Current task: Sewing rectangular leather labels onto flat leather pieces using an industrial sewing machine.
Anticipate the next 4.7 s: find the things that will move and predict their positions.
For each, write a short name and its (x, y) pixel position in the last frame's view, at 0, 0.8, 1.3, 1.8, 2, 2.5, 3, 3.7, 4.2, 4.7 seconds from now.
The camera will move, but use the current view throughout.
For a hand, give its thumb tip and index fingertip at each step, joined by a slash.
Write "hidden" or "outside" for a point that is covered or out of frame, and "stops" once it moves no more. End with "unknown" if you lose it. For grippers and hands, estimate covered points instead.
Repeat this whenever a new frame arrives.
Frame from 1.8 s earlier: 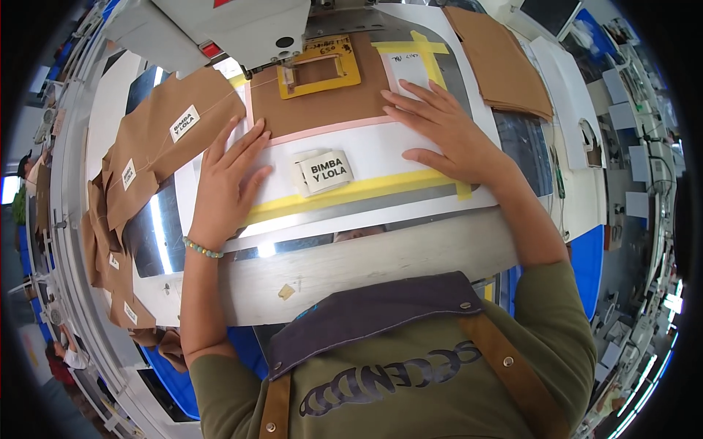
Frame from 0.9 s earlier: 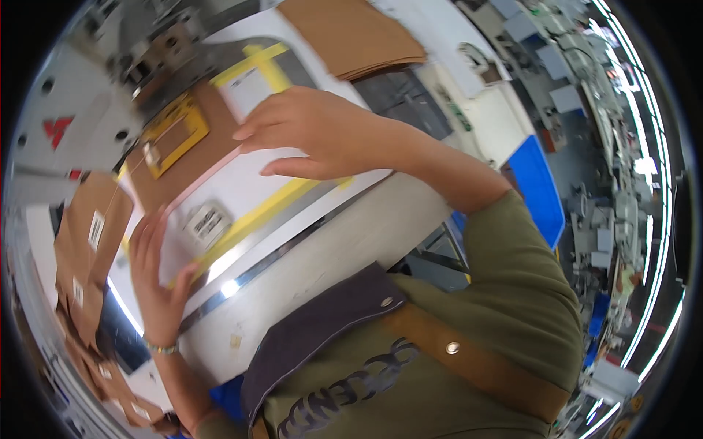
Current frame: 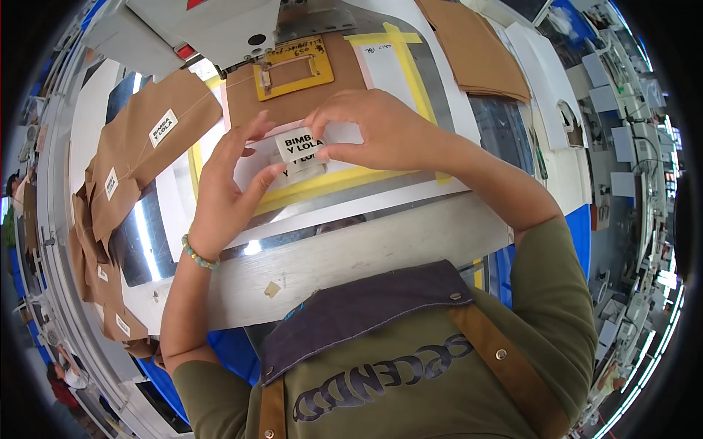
white BIMBA Y LOLA label: (301, 144) (287, 73) (284, 72) (282, 72) (281, 73) (283, 62) (267, 65) stops
left hand: (280, 170)/(267, 113) (286, 125)/(281, 85) (279, 126)/(278, 85) (250, 127)/(246, 92) (250, 127)/(244, 92) (233, 117)/(232, 89) (241, 120)/(242, 89) (254, 114)/(257, 84) (256, 113)/(261, 89) (253, 114)/(262, 88)
right hand: (322, 157)/(320, 139) (304, 82)/(299, 68) (308, 91)/(301, 76) (312, 83)/(289, 81) (311, 85)/(289, 83) (306, 82)/(285, 77) (331, 71)/(314, 56) (377, 34)/(369, 26) stops

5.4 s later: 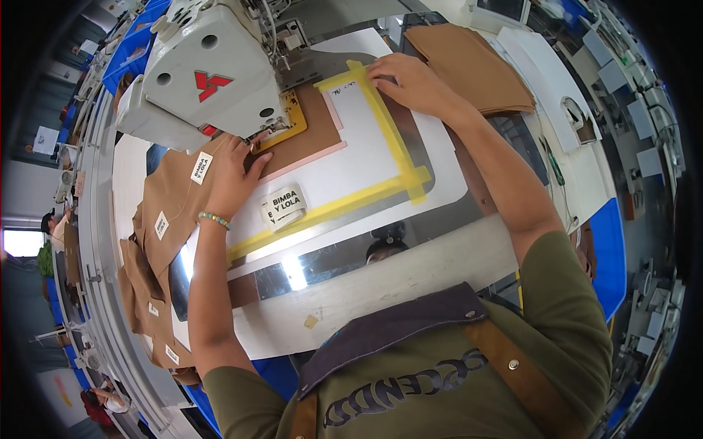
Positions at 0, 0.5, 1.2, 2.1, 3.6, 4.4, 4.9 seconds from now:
brown leather piece: (292, 138) (292, 138) (306, 158) (217, 182) (209, 188) stops
white BIMBA Y LOLA label: (275, 127) (275, 127) (285, 153) (213, 225) (199, 192) stops
brown leather piece: (470, 66) (470, 66) (467, 66) (453, 55) (314, 148) (315, 150) (307, 148)
left hand: (265, 158)/(256, 138) (242, 179)/(239, 151) (238, 190)/(244, 180) (218, 208)/(222, 185) (267, 212)/(264, 176) (271, 209)/(266, 172) (278, 208)/(269, 170)
right hand: (376, 83)/(371, 77) (444, 31)/(430, 18) (462, 112)/(464, 102) (436, 66)/(431, 60) (396, 163)/(372, 130) (394, 172)/(367, 136) (394, 184)/(368, 143)

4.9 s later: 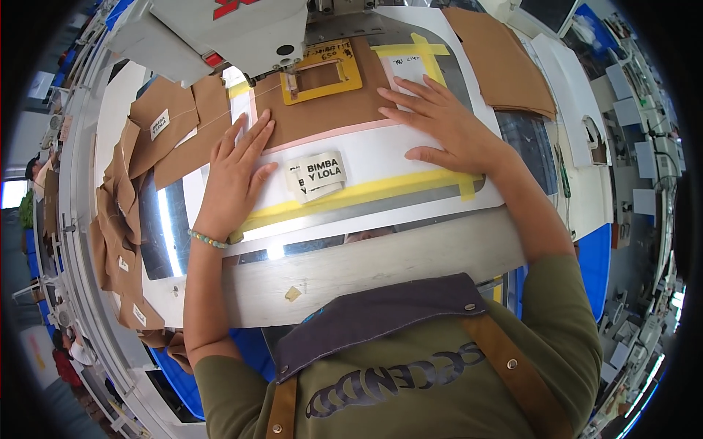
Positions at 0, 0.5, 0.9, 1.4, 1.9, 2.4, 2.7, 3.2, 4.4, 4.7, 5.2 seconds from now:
white BIMBA Y LOLA label: (323, 169) (323, 169) (323, 169) (323, 169) (323, 169) (321, 134) (321, 82) (317, 80) (313, 80) (314, 76) (318, 61)
left hand: (272, 164)/(269, 121) (267, 159)/(264, 117) (274, 167)/(274, 124) (270, 170)/(273, 137) (265, 166)/(274, 134) (264, 166)/(268, 128) (294, 141)/(301, 102) (307, 131)/(313, 90) (279, 128)/(280, 97) (276, 125)/(276, 97) (279, 121)/(280, 91)

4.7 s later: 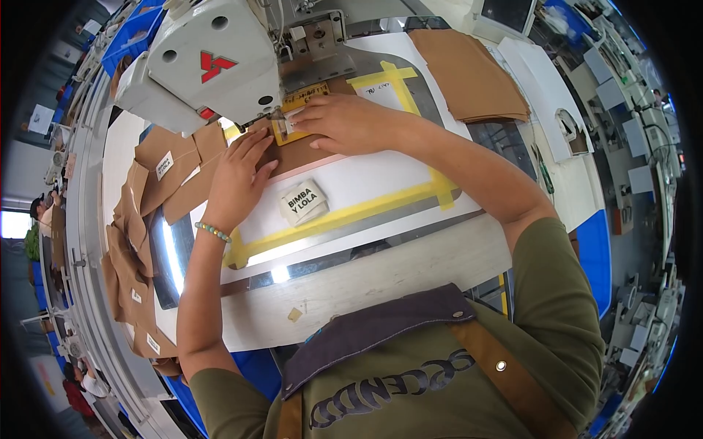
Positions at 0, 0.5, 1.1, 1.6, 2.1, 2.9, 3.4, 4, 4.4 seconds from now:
brown leather piece: (303, 145) (303, 145) (303, 145) (303, 145) (303, 145) (303, 145) (303, 145) (306, 136) (192, 160)
white BIMBA Y LOLA label: (293, 121) (294, 107) (277, 125) (277, 125) (277, 125) (277, 125) (277, 125) (298, 122) (193, 167)
left hand: (269, 164)/(267, 138) (272, 160)/(269, 133) (278, 159)/(276, 127) (277, 159)/(278, 135) (276, 158)/(280, 136) (253, 153)/(242, 128) (236, 166)/(230, 144) (239, 164)/(240, 162) (164, 200)/(162, 197)
right hand: (313, 145)/(300, 129) (314, 135)/(298, 113) (367, 79)/(362, 65) (364, 84)/(360, 70) (364, 86)/(359, 73) (356, 91)/(352, 78) (331, 142)/(324, 127) (355, 147)/(356, 143) (414, 133)/(410, 125)

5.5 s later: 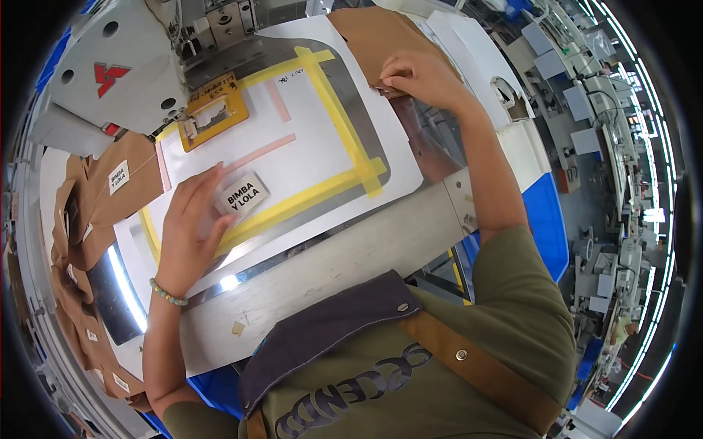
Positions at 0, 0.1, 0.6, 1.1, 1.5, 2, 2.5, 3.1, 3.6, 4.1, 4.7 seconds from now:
brown leather piece: (387, 44) (386, 42) (382, 29) (247, 102) (213, 139) (205, 141) (208, 146) (199, 142) stops
white BIMBA Y LOLA label: (243, 195) (243, 195) (243, 195) (243, 195) (243, 195) (243, 195) (243, 195) (243, 195) (243, 195) (215, 145) (215, 118)
left hand: (227, 217)/(221, 168) (206, 212)/(199, 169) (136, 186)/(126, 168) (209, 178)/(208, 142) (172, 205)/(174, 171) (191, 221)/(191, 188) (184, 211)/(173, 174) (185, 215)/(181, 188) (186, 216)/(184, 189) (183, 202)/(180, 172) (209, 170)/(206, 131)
right hand: (390, 82)/(388, 81) (389, 80)/(388, 80) (380, 34)/(374, 28) (230, 174)/(224, 175) (299, 149)/(277, 119) (299, 150)/(281, 110) (307, 153)/(285, 111) (304, 164)/(281, 134) (279, 189)/(259, 168) (237, 152)/(233, 132) (243, 133)/(241, 114)

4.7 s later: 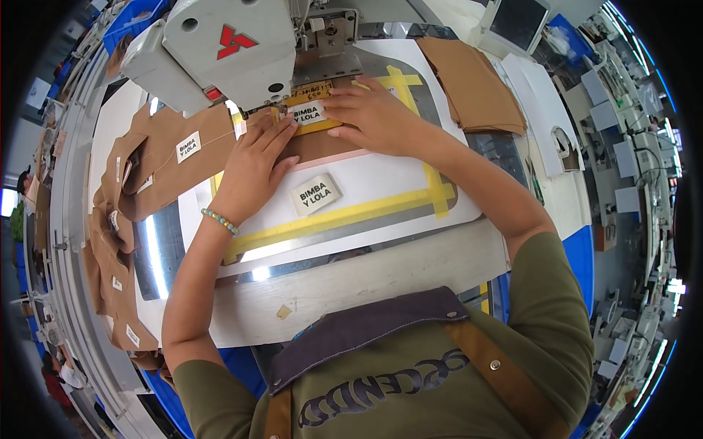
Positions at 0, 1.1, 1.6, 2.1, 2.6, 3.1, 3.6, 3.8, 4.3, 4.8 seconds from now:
white BIMBA Y LOLA label: (306, 113) (298, 114) (299, 113) (298, 99) (279, 118) stops
right hand: (329, 133)/(327, 115) (314, 136)/(303, 125) (313, 138)/(303, 124) (310, 128)/(299, 110) (375, 85)/(367, 68) (378, 85)/(372, 72) (382, 87)/(373, 76) (383, 86)/(374, 76) (380, 89)/(374, 80) (410, 59)/(407, 46)

